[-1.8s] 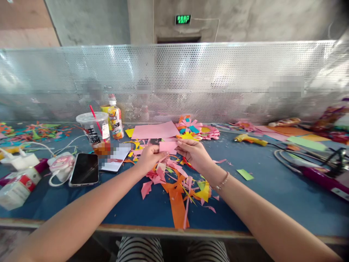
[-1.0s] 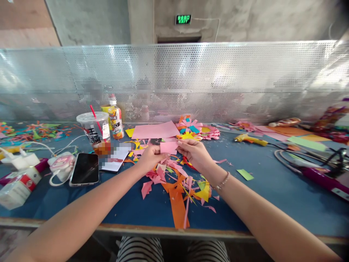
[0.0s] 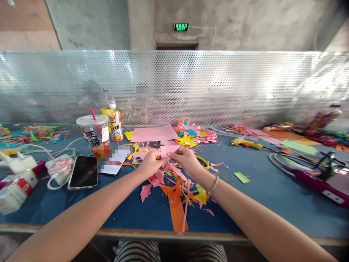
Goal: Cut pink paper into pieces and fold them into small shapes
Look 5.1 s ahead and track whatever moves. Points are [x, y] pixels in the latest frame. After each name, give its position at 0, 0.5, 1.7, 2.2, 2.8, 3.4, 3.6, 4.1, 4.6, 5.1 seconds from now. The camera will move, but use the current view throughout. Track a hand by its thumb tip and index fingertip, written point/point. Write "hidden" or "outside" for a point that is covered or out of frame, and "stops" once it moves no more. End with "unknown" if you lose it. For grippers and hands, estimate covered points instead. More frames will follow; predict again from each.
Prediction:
small pink paper piece: [166, 151] [169, 150] [166, 158] [167, 158] [166, 159] [166, 155] [166, 154] [166, 152] [166, 148] [164, 148]
left hand: [171, 158]/[168, 163] [171, 158]/[168, 161] [168, 155]/[164, 159] [168, 156]/[159, 161] [166, 155]/[165, 158] [168, 158]/[165, 156] [168, 160]/[165, 156] [168, 159]/[164, 152] [163, 152]/[158, 147] [157, 145]/[156, 144]
right hand: [167, 153]/[172, 155] [176, 144]/[180, 148] [170, 151]/[175, 155] [173, 149]/[175, 153] [172, 148]/[172, 155] [170, 149]/[172, 158] [169, 151]/[172, 159] [170, 150]/[171, 158] [167, 153]/[168, 154] [169, 154]/[169, 158]

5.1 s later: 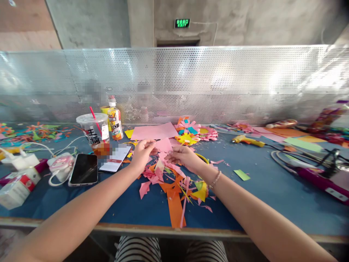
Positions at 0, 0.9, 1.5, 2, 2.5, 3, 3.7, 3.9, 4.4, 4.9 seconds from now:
small pink paper piece: [163, 146] [163, 145] [162, 145] [155, 144] [150, 141] [148, 139] [144, 137] stops
red and yellow scissors: [202, 159] [202, 159] [202, 159] [182, 156] [184, 155] [184, 155] [173, 148] [168, 151] stops
left hand: [157, 143]/[155, 142] [158, 143]/[157, 143] [155, 142]/[155, 140] [162, 148]/[163, 152] [159, 146]/[158, 146] [157, 144]/[156, 145] [155, 143]/[155, 143] stops
right hand: [168, 152]/[168, 156] [168, 150]/[170, 155] [168, 151]/[171, 154] [177, 152]/[178, 152] [186, 159]/[190, 151] [188, 161]/[186, 154] [172, 153]/[171, 146] [170, 157]/[168, 152] [169, 159]/[166, 152] [171, 158]/[165, 150]

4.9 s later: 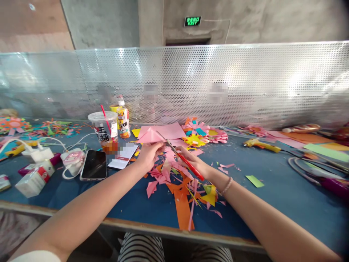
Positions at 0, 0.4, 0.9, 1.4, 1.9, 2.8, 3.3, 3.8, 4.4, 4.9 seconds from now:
small pink paper piece: [151, 136] [151, 136] [150, 135] [156, 139] [168, 152] [164, 144] [161, 139] [157, 137] [160, 140] [161, 143]
red and yellow scissors: [177, 153] [177, 153] [175, 152] [181, 148] [184, 146] [182, 146] [182, 149] [181, 150] stops
left hand: [165, 142]/[164, 142] [164, 142]/[163, 141] [163, 141]/[163, 141] [168, 147]/[167, 146] [177, 166]/[178, 162] [163, 139]/[164, 146] [162, 137]/[162, 141] [163, 138]/[160, 139] [164, 141]/[162, 144] [165, 142]/[164, 145]
right hand: [179, 159]/[173, 150] [178, 159]/[173, 152] [177, 159]/[175, 157] [179, 153]/[180, 146] [176, 154]/[184, 139] [177, 151]/[179, 147] [179, 152]/[182, 158] unknown

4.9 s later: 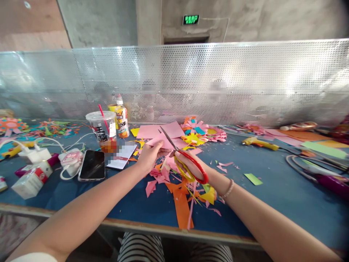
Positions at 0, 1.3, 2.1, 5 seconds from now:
small pink paper piece: [160, 142] [172, 140] [168, 151] hidden
red and yellow scissors: [177, 150] [191, 140] [182, 149] [177, 152]
left hand: [164, 141]/[163, 145] [163, 150]/[172, 137] [170, 150]/[172, 148] unknown
right hand: [175, 152]/[180, 162] [178, 150]/[184, 142] [180, 154]/[180, 141] [177, 155]/[178, 160]

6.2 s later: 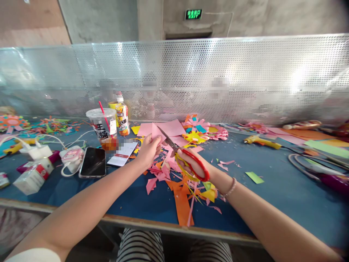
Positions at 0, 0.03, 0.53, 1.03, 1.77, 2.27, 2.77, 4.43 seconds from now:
small pink paper piece: [157, 133] [157, 133] [161, 135] [161, 136] [162, 137] [163, 140] [164, 141] [169, 148]
left hand: [162, 136]/[158, 141] [163, 137]/[158, 141] [166, 140]/[159, 144] [167, 140]/[160, 144] [167, 141]/[161, 145] [162, 137]/[158, 143] [164, 137]/[160, 144] [171, 143]/[169, 151]

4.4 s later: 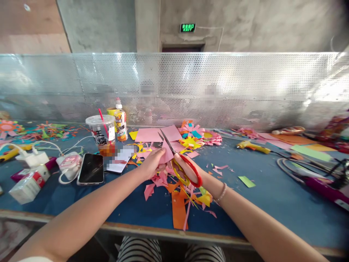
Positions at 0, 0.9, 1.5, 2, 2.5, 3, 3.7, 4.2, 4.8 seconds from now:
red and yellow scissors: [176, 154] [176, 154] [184, 156] [205, 164] [205, 164] [205, 164] hidden hidden hidden
left hand: [168, 149]/[166, 157] [167, 149]/[166, 155] [165, 152]/[168, 153] [167, 155]/[166, 159] [167, 157]/[170, 153] [167, 158]/[171, 151] [165, 153]/[166, 151] [163, 153]/[166, 149] [168, 155]/[165, 156]
right hand: [174, 155]/[177, 168] [174, 153]/[176, 165] [186, 158]/[188, 153] [174, 155]/[175, 159] [171, 157]/[175, 160] [174, 154]/[179, 157] [179, 152]/[178, 148] [181, 151]/[181, 149] [176, 155]/[176, 154]

